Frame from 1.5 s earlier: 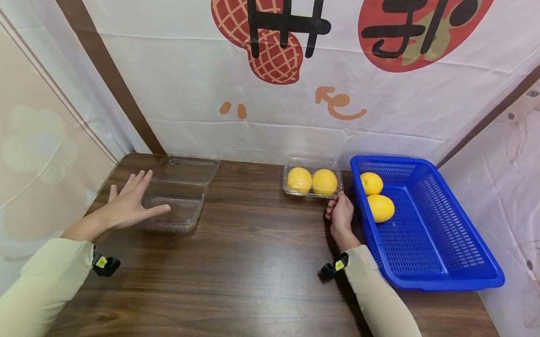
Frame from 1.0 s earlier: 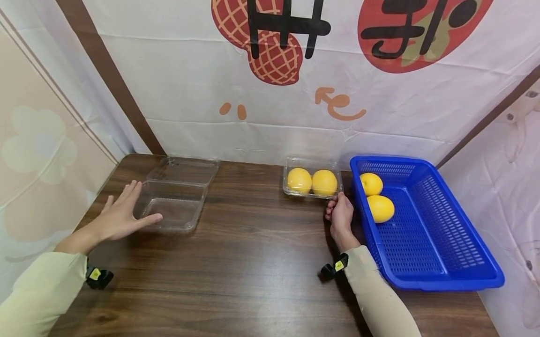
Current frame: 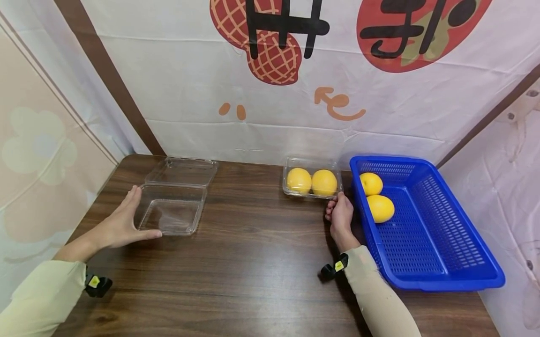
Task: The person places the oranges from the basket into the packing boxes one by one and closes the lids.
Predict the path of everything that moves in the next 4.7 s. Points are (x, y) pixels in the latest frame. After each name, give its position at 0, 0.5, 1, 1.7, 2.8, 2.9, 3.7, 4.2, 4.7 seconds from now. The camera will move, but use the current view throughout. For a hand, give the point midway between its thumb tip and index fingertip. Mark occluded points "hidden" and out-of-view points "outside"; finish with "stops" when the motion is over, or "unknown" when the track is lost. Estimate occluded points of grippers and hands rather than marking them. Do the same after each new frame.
clear plastic clamshell box: (177, 195) (177, 195) (180, 196) (186, 196) (201, 196) (203, 196) (217, 198) (224, 198) (230, 198)
left hand: (141, 209) (141, 209) (143, 210) (149, 209) (167, 209) (169, 209) (185, 211) (192, 212) (199, 213)

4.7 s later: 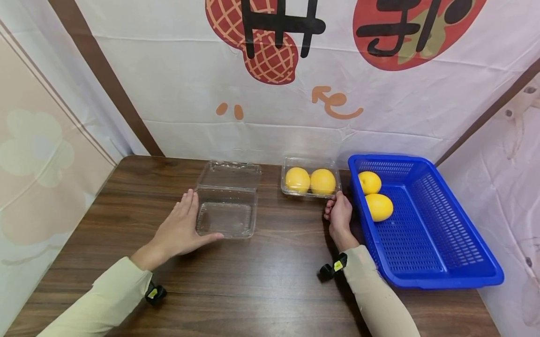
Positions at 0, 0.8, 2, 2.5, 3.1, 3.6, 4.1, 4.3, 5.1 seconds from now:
clear plastic clamshell box: (228, 198) (240, 200) hidden (244, 200) stops
left hand: (197, 213) (210, 214) unknown
right hand: (324, 194) (324, 194) (323, 196) (315, 198) (299, 208) (290, 213) (285, 213) (283, 214) (273, 215)

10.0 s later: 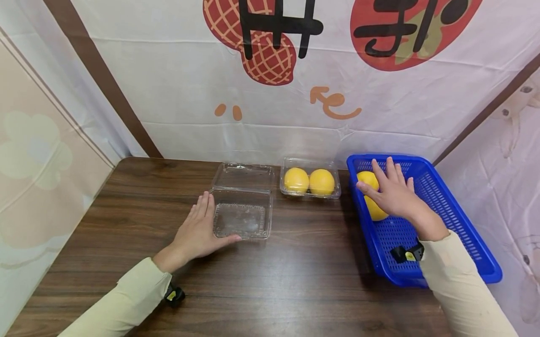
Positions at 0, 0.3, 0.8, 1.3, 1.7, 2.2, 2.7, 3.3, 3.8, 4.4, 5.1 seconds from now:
right hand: (354, 170) (360, 172) (362, 182) (360, 198) (357, 203) (359, 199) (362, 198) (362, 205) (363, 208) stops

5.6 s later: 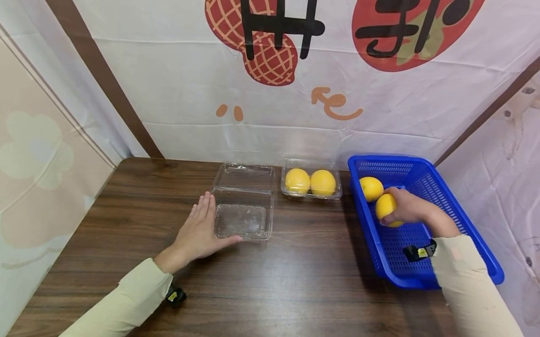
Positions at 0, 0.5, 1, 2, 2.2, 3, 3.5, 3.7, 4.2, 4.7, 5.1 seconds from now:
yellow orange: (387, 210) (390, 207) (389, 204) (381, 197) (380, 197) (367, 198) (355, 197) (348, 197) (337, 198) (326, 202) (317, 206)
right hand: (370, 208) (372, 206) (371, 204) (363, 197) (362, 197) (349, 198) (337, 197) (330, 197) (319, 198) (309, 201) (300, 206)

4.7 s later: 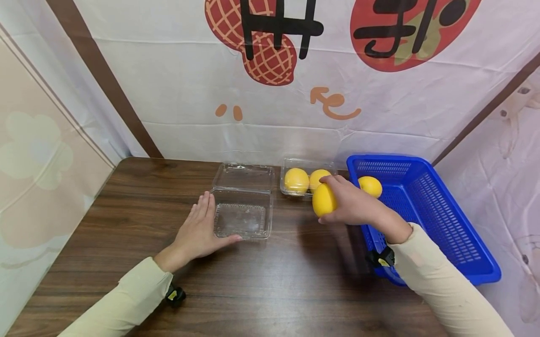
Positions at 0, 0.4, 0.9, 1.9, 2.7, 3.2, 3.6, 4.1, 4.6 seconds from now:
yellow orange: (325, 201) (316, 205) (306, 208) (288, 211) (272, 210) (265, 210) (259, 209) (250, 209) (246, 210)
right hand: (308, 200) (299, 204) (288, 207) (271, 210) (257, 210) (250, 209) (244, 207) (236, 207) (232, 209)

